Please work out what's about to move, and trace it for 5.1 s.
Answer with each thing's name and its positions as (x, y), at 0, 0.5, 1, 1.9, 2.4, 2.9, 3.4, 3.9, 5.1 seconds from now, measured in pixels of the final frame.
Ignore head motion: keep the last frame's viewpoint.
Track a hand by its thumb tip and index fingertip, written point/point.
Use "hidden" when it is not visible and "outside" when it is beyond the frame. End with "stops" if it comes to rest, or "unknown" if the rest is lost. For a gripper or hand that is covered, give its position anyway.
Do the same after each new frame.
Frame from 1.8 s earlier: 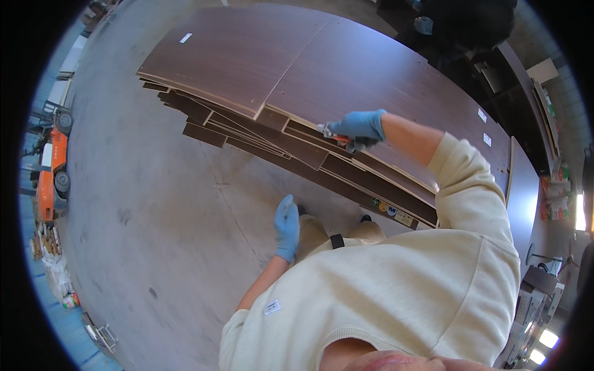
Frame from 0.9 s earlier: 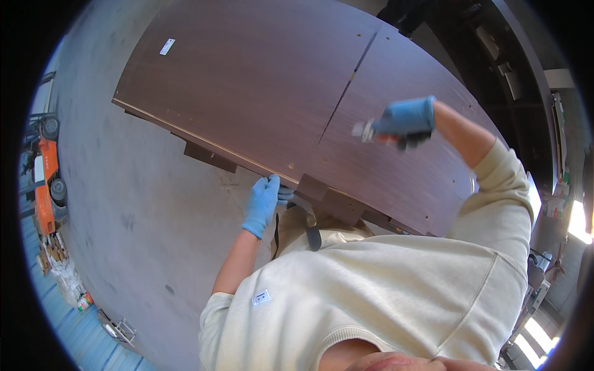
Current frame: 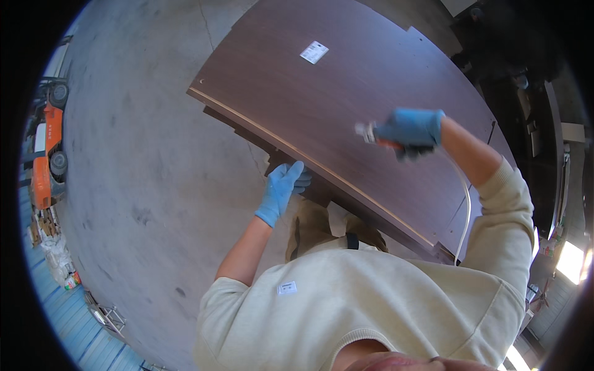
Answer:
metal air spray gun with hose: (373, 134) outside (277, 25) (269, 13) (260, 130) (509, 182) (463, 204) (469, 229) (501, 274)
left hand: (299, 161)/(303, 171) (293, 152)/(295, 161) (294, 153)/(297, 163) (299, 153)/(299, 164) (290, 157)/(292, 160) (322, 152)/(291, 122) (431, 213)/(442, 186) (438, 215)/(443, 186) (470, 277)/(487, 269)
right hand: (384, 98)/(395, 115) (285, 4)/(303, 16) (259, 27)/(274, 34) (255, 17)/(269, 20) (262, 128)/(288, 131) (506, 182)/(500, 187) (475, 212)/(473, 216) (471, 237)/(465, 242) (497, 279)/(495, 277)

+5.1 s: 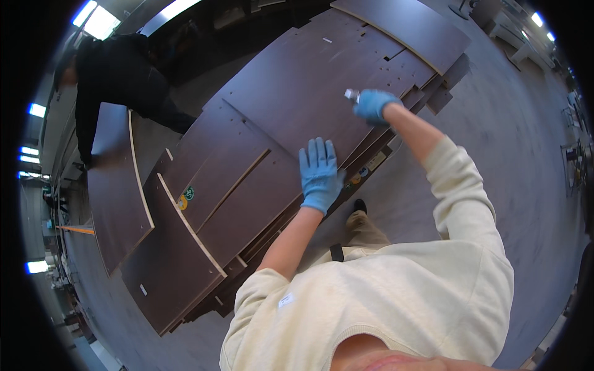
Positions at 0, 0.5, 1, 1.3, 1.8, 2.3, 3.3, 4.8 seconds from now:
metal air spray gun with hose: (355, 97) (362, 100) (419, 150) (417, 162) (395, 92) (414, 121) (437, 83) (420, 63)
long dark brown panel with white label: (116, 176) (116, 176) (116, 176) (116, 176) (116, 176) (116, 176) (116, 176) (327, 78)
left hand: (342, 170)/(329, 141) (330, 177)/(316, 152) (351, 185)/(324, 169) (374, 179)/(346, 173) (314, 171)/(284, 183) (319, 180)/(293, 198) (310, 195)/(297, 210) (289, 183)/(272, 200)
right hand: (360, 107)/(364, 108) (365, 111)/(373, 119) (421, 161)/(419, 162) (423, 174)/(421, 174) (394, 104)/(396, 102) (411, 132)/(412, 130) (427, 91)/(430, 97) (410, 62)/(411, 65)

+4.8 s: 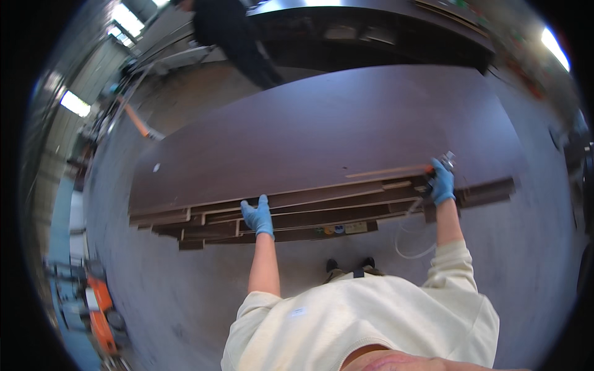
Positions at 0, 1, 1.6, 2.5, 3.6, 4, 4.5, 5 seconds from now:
metal air spray gun with hose: (445, 164) (448, 166) (447, 171) (386, 211) (433, 198) (369, 170) (414, 121) (417, 97)
long dark brown panel with white label: (334, 134) (256, 144) (257, 144) (284, 142) stops
left hand: (261, 195)/(245, 198) (226, 193)/(230, 199) (224, 198)/(230, 201) (340, 240)/(343, 240) (350, 246)/(353, 245) (345, 241)/(348, 240) (293, 214)/(293, 204) (303, 188)/(301, 178)
right hand: (434, 158)/(434, 162) (443, 161)/(442, 164) (440, 165)/(441, 166) (374, 217)/(372, 219) (429, 204)/(431, 203) (371, 181)/(373, 178) (399, 133)/(410, 136) (422, 103)/(428, 103)

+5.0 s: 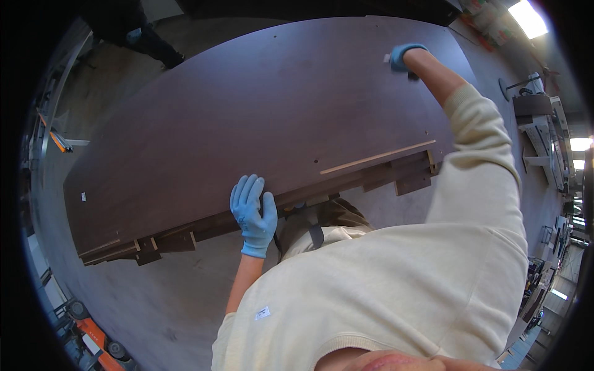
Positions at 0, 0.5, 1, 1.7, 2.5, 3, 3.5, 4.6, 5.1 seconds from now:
metal air spray gun with hose: (390, 59) (335, 173) (193, 177) (108, 178) (74, 222) (60, 217) (115, 278) (206, 331) (245, 331)
left hand: (268, 194)/(262, 181) (268, 192)/(263, 182) (217, 269)/(211, 263) (136, 274)/(131, 269) (106, 281)/(103, 278) (106, 282)/(105, 278) (115, 288)/(113, 284) (185, 338)/(188, 333) (213, 340)/(216, 335)
right hand: (397, 67)/(401, 66) (345, 177)/(355, 175) (194, 181)/(202, 168) (109, 194)/(119, 183) (75, 224)/(79, 219) (69, 231)/(72, 225) (116, 286)/(122, 283) (201, 334)/(211, 336) (237, 334)/(246, 334)

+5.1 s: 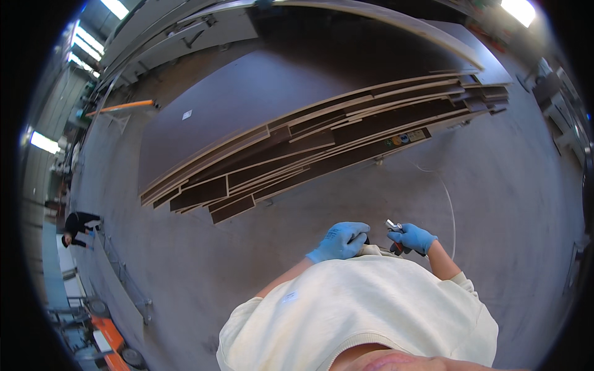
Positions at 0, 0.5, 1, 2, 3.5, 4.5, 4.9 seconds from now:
metal air spray gun with hose: (396, 229) (399, 211) (402, 207) (271, 101) (149, 125) (385, 22) (307, 67)
left hand: (363, 236)/(367, 228) (369, 229)/(370, 222) (373, 227)/(374, 218) (256, 174)/(258, 166) (166, 159)/(160, 152) (272, 79)/(272, 72) (262, 81)/(264, 68)
right hand: (387, 234)/(393, 242) (393, 218)/(395, 221) (397, 214)/(400, 218) (268, 109)/(283, 108) (153, 128)/(156, 128) (385, 33)/(386, 33) (313, 68)/(330, 72)

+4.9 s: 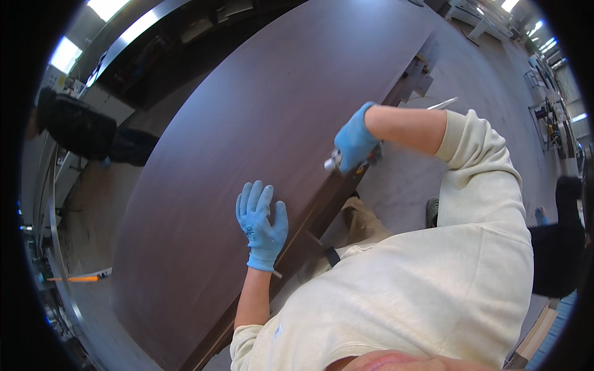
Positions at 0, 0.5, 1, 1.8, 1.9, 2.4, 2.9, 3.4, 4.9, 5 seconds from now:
metal air spray gun with hose: (334, 161) hidden hidden hidden hidden (397, 80) (425, 163) (440, 112) outside outside
left hand: (279, 202)/(272, 186) (261, 237)/(252, 225) (244, 255)/(236, 250) (335, 182)/(326, 164) (338, 181)/(328, 163) (339, 176)/(330, 156) (334, 175)/(328, 157) (351, 197)/(344, 183) (331, 370)/(332, 369) outside/(330, 370)
right hand: (351, 164)/(365, 157) (372, 69)/(373, 68) (301, 110)/(302, 103) (362, 63)/(357, 59) (341, 61)/(337, 57) (404, 83)/(408, 82) (431, 155)/(434, 161) (425, 129)/(424, 134) outside outside

